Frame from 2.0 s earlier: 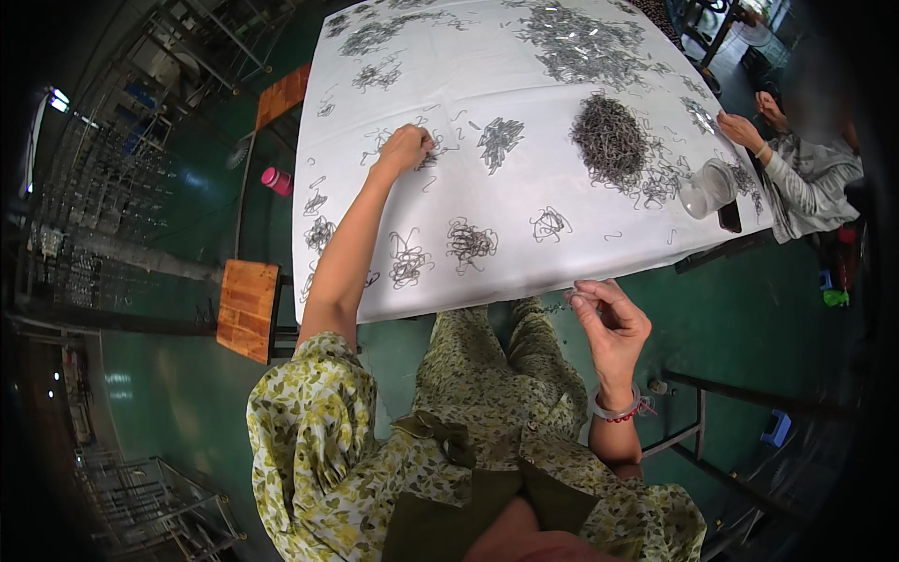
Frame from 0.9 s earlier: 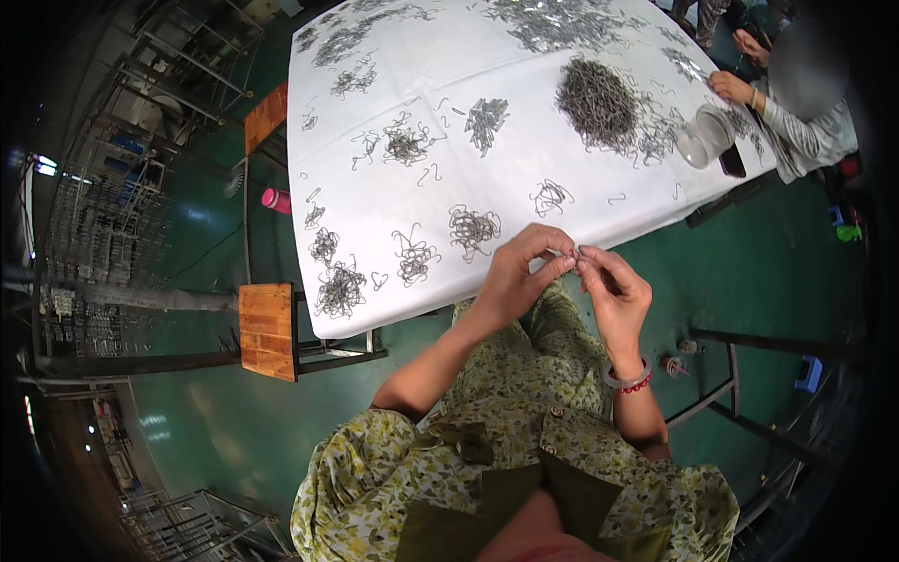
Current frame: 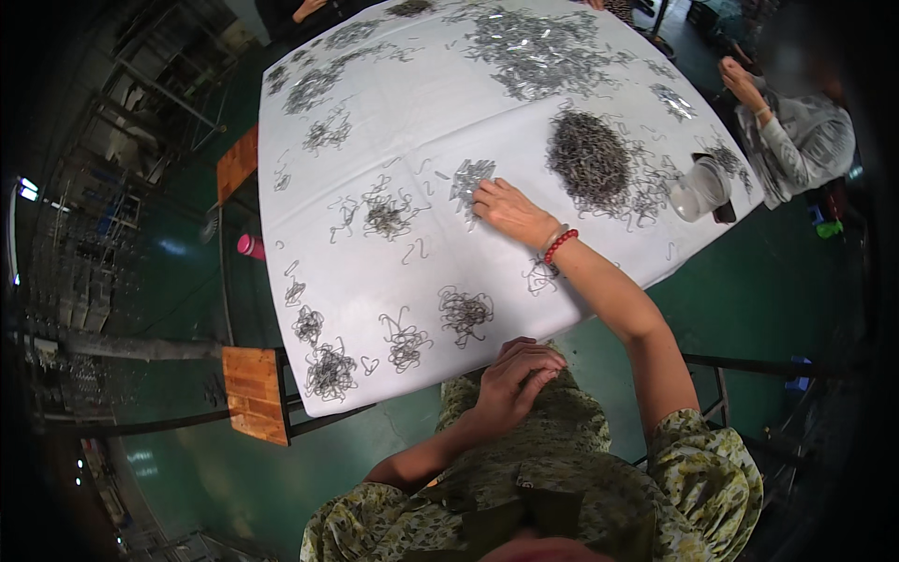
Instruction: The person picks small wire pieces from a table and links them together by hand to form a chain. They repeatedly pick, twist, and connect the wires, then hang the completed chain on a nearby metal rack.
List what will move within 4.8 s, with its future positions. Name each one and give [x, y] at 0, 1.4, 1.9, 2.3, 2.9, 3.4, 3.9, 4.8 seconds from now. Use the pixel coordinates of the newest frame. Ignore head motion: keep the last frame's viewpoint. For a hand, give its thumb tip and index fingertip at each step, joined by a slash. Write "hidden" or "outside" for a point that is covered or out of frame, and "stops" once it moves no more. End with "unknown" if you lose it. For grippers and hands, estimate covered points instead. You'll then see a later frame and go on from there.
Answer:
long chain of wire hooks and metal plates: hidden [610, 371] [612, 350] [563, 354] [558, 358] [542, 365] [547, 367] [559, 358]
S-shaped wire hook: [409, 253] [409, 253] [409, 253] [409, 253] [425, 248] [547, 349] hidden hidden
left hand: [553, 371]/[555, 364] [601, 366]/[605, 355] [604, 350]/[605, 338] [510, 301]/[510, 278] [426, 256]/[424, 251] [544, 350]/[542, 343] [543, 361]/[543, 355] [548, 350]/[549, 342]
right hand: [490, 214]/[485, 211] [620, 386]/[630, 377] [615, 351]/[626, 342] [587, 335]/[596, 322] [575, 342]/[574, 320] [557, 345]/[557, 329] [522, 252]/[511, 238] [578, 319]/[577, 308]

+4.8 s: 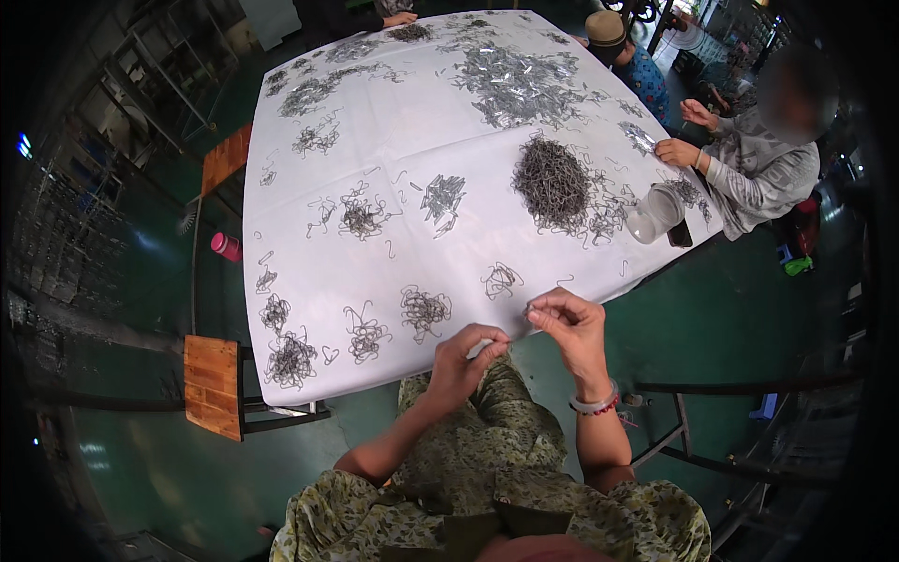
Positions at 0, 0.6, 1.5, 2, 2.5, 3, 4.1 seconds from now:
long chain of wire hooks and metal plates: [511, 354] [518, 338] [490, 355] [497, 361] [501, 350] [490, 349] [510, 349]
S-shaped wire hook: [389, 249] [389, 249] [398, 255] [404, 258] [508, 326] hidden hidden
left hand: [501, 346]/[502, 338] [513, 335]/[514, 326] [395, 248]/[392, 249] [400, 256]/[401, 254] [501, 331]/[502, 325] [500, 329]/[499, 323] [504, 347]/[506, 339]
right hand: [529, 314]/[529, 303] [525, 337]/[528, 325] [511, 341]/[512, 324] [512, 345]/[511, 326] [515, 335]/[514, 317] [524, 324]/[528, 299] [525, 303]/[520, 298]

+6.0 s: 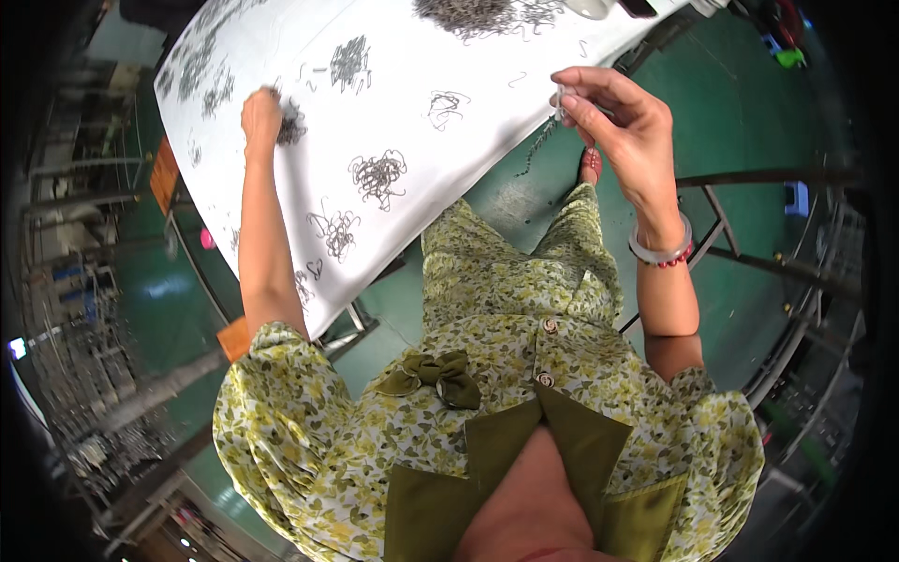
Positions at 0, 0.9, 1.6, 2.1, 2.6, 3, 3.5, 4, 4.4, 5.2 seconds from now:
long chain of wire hooks and metal plates: [541, 138] [517, 86] [677, 160] [774, 243] [813, 366] [826, 375] [804, 349] hidden hidden hidden
left hand: [273, 98]/[274, 95] [613, 33]/[609, 19] unknown
right hand: [567, 98]/[558, 79] [624, 47]/[615, 25] unknown

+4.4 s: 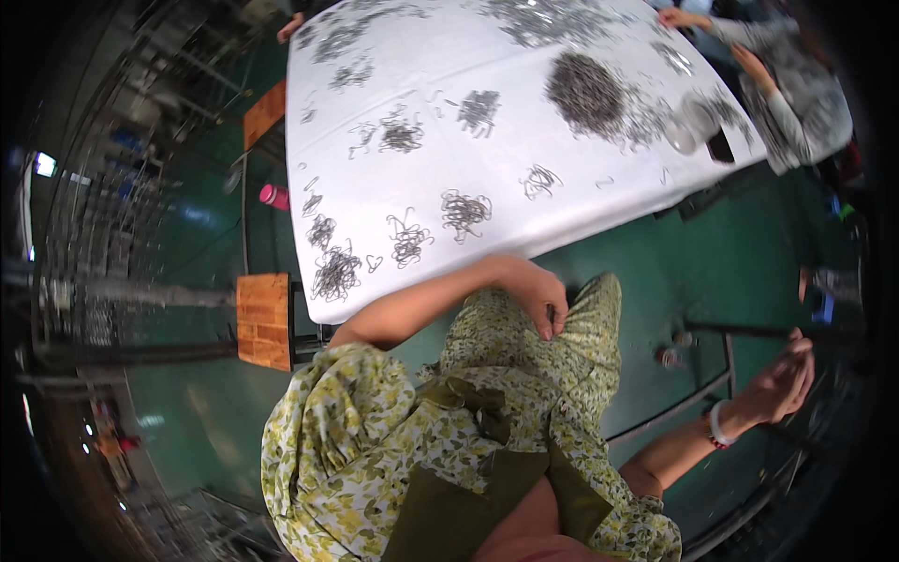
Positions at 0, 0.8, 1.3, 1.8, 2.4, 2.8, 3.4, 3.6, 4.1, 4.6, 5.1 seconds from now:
left hand: [548, 339]/[559, 329] [406, 133]/[403, 132] [409, 138]/[401, 141] [391, 161]/[391, 156] [421, 191]/[418, 193] [409, 200]/[407, 199] [440, 238]/[447, 221] [418, 230]/[424, 214] [417, 149]/[418, 129] [465, 136]/[470, 132] [463, 175]/[468, 168]

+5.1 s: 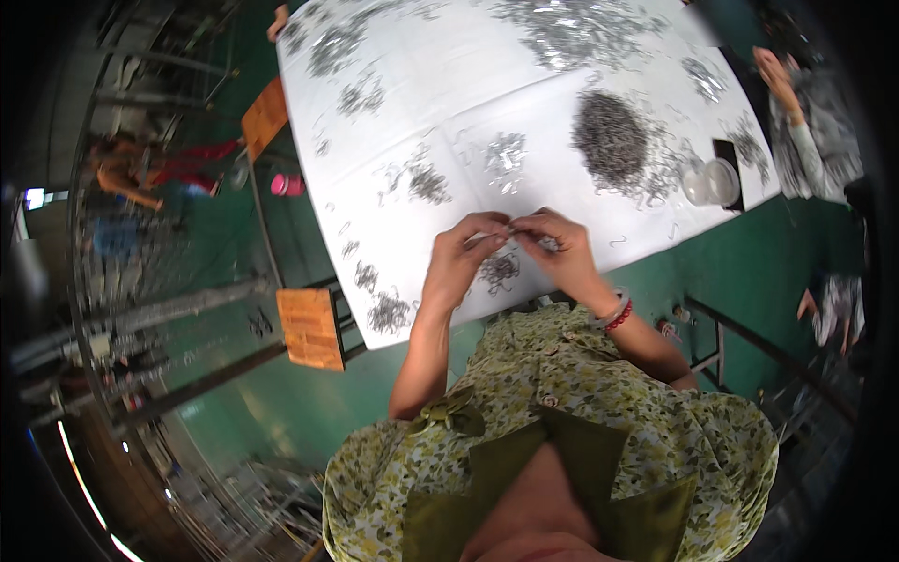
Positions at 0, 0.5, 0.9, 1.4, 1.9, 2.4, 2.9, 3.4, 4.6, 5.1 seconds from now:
short chain of wire hooks and metal plates: [510, 228] [477, 185] [433, 168] [427, 207] [441, 188] [440, 218] [476, 195] [524, 186] [504, 147] [519, 145]
left hand: [499, 239]/[502, 233] [463, 181]/[463, 184] [430, 163]/[429, 162] [418, 195]/[417, 195] [427, 185]/[426, 186] [429, 216]/[428, 208] [476, 204]/[474, 195] [521, 194]/[520, 187] [477, 145]/[479, 143] [497, 144]/[498, 141]
right hand: [519, 240]/[510, 226] [500, 202]/[488, 182] [484, 170]/[485, 171] [490, 185]/[492, 185] [495, 181]/[496, 180] [514, 187]/[507, 183] [508, 177]/[500, 165] [527, 179]/[525, 170] [539, 160]/[534, 150] [546, 156]/[541, 145]

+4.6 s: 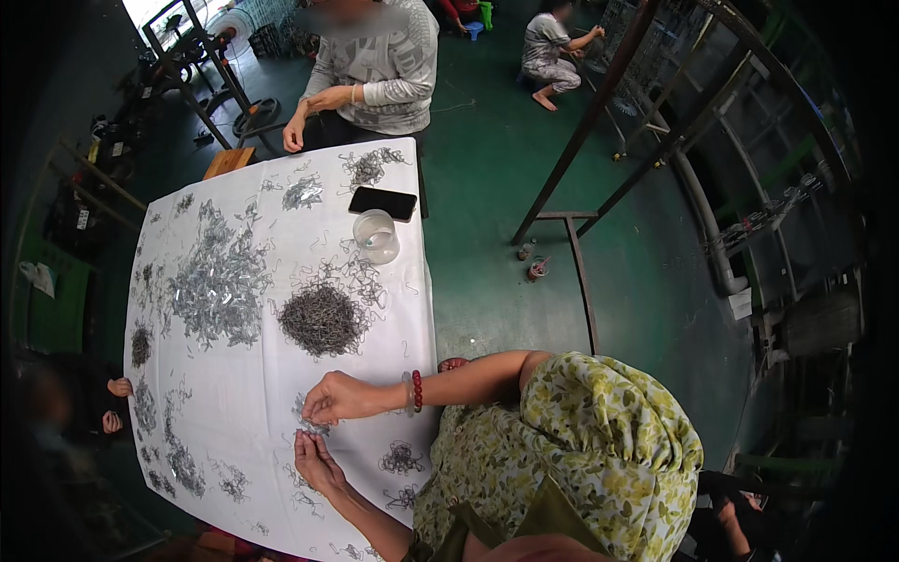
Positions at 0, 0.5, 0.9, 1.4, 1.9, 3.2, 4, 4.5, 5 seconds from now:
short chain of wire hooks and metal plates: [306, 426] [304, 427] [308, 428] [306, 452] [314, 497] [295, 435] [313, 386] stops
left hand: [301, 436]/[301, 431] [299, 440]/[297, 436] [301, 431]/[301, 428] [300, 463]/[297, 457] [308, 505]/[306, 504] [273, 441]/[273, 431] [285, 431]/[281, 432] [292, 443]/[291, 444] [288, 414]/[289, 410]
right hand: [318, 419]/[311, 418] [316, 416]/[307, 412] [317, 424]/[307, 420] [317, 428]/[296, 420] [349, 399]/[349, 400] [304, 434]/[294, 427] [324, 388]/[312, 380] stops

